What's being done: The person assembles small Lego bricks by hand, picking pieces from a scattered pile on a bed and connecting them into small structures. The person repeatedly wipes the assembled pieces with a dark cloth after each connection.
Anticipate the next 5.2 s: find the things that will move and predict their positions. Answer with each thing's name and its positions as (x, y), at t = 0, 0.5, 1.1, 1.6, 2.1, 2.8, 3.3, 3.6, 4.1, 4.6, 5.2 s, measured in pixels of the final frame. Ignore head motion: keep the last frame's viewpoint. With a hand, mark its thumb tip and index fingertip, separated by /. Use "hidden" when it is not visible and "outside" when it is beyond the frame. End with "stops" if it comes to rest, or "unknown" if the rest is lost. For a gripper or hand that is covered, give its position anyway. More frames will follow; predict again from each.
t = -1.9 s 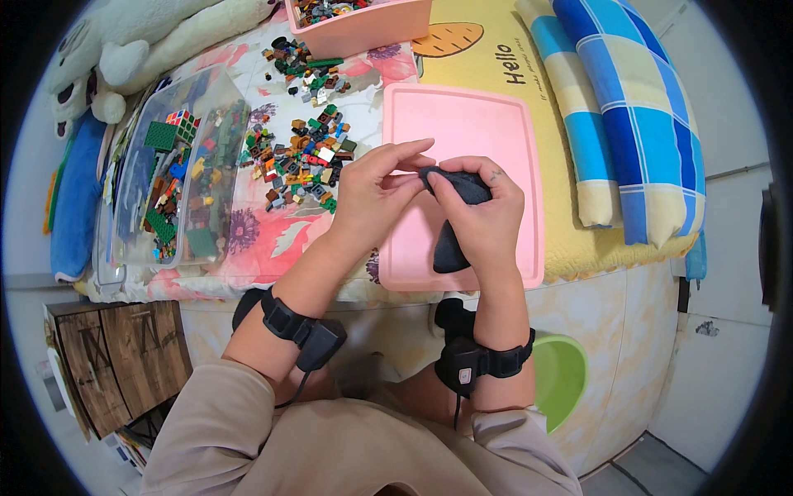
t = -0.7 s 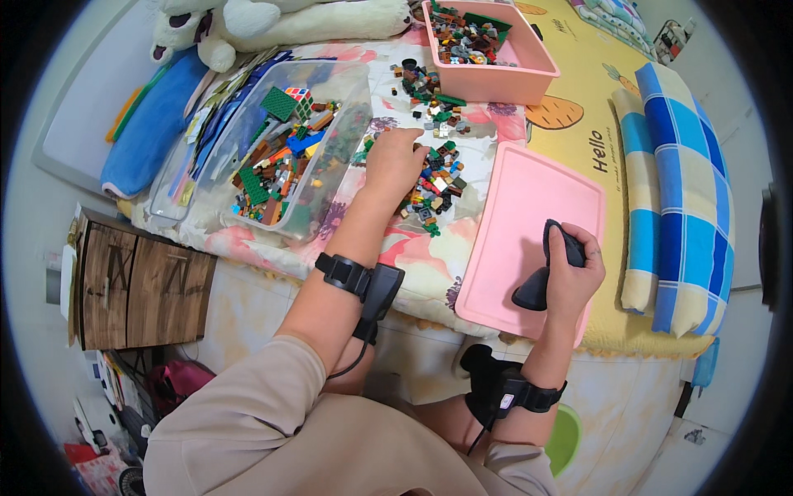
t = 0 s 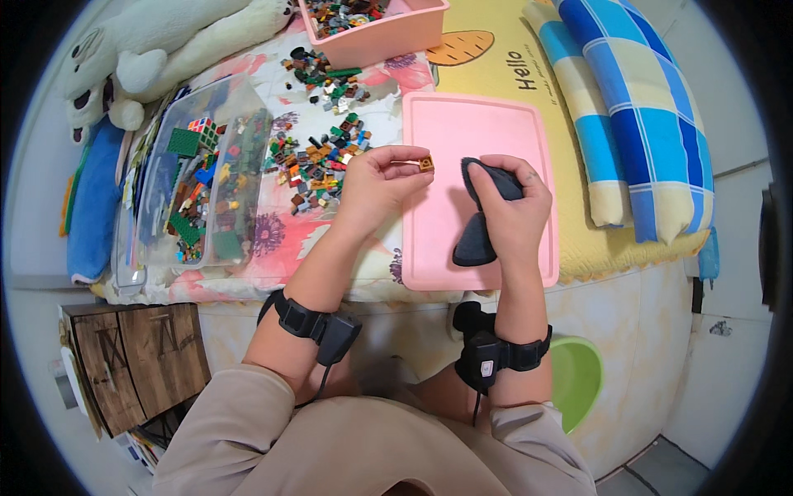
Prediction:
small golden-yellow Lego brick: (425, 164) (447, 179) (452, 167) (445, 171) (439, 159) (441, 167) (440, 178) (435, 165) (436, 169) (440, 162) (445, 173)
left hand: (429, 175)/(428, 156) (445, 185)/(440, 164) (441, 170)/(452, 157) (437, 176)/(447, 161) (433, 164)/(437, 150) (437, 176)/(432, 167) (444, 190)/(438, 170) (432, 168)/(436, 158) (430, 165)/(439, 160) (431, 166)/(442, 153) (434, 164)/(451, 161)
right hand: (474, 170)/(483, 165) (465, 168)/(477, 164) (482, 163)/(491, 161) (461, 164)/(470, 160) (470, 166)/(478, 164) (464, 171)/(474, 168) (458, 181)/(466, 176) (466, 181)/(475, 176) (454, 184)/(464, 176) (458, 179)/(465, 174) (480, 164)/(489, 160)

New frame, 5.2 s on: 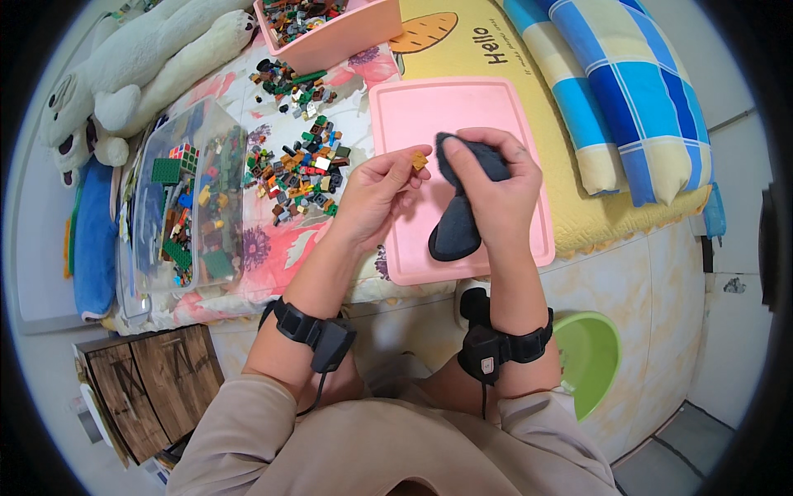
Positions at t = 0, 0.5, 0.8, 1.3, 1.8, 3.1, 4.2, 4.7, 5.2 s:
dark gray cloth: (462, 198) (481, 185) (487, 188) (486, 190) (481, 190) (458, 199) (461, 197) (469, 195) (471, 195)
small brown Lego brick: hidden hidden hidden hidden hidden (410, 151) (429, 166) (407, 147) hidden
left hand: (406, 154)/(424, 148) (357, 139)/(354, 114) (157, 196)/(147, 181) (261, 161)/(262, 148) (270, 164)/(265, 159) (397, 151)/(406, 142) (412, 164)/(425, 156) (391, 146)/(400, 137) (190, 191)/(180, 177)
right hand: (449, 146)/(459, 141) (473, 137)/(482, 137) (480, 143)/(490, 139) (482, 144)/(491, 140) (476, 146)/(484, 143) (440, 160)/(449, 155) (447, 147)/(460, 147) (451, 159)/(460, 155) (458, 155)/(468, 152)

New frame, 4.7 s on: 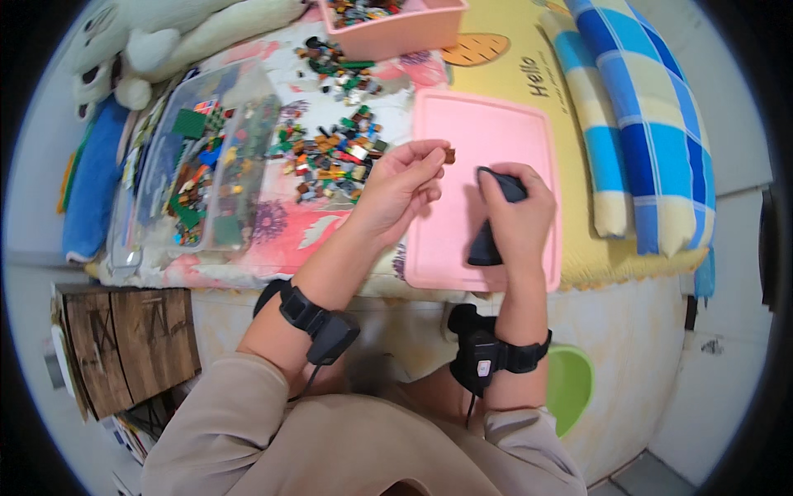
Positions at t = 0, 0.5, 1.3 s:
left hand: (435, 151)/(443, 144) (215, 148)/(207, 131) (356, 135)/(349, 123)

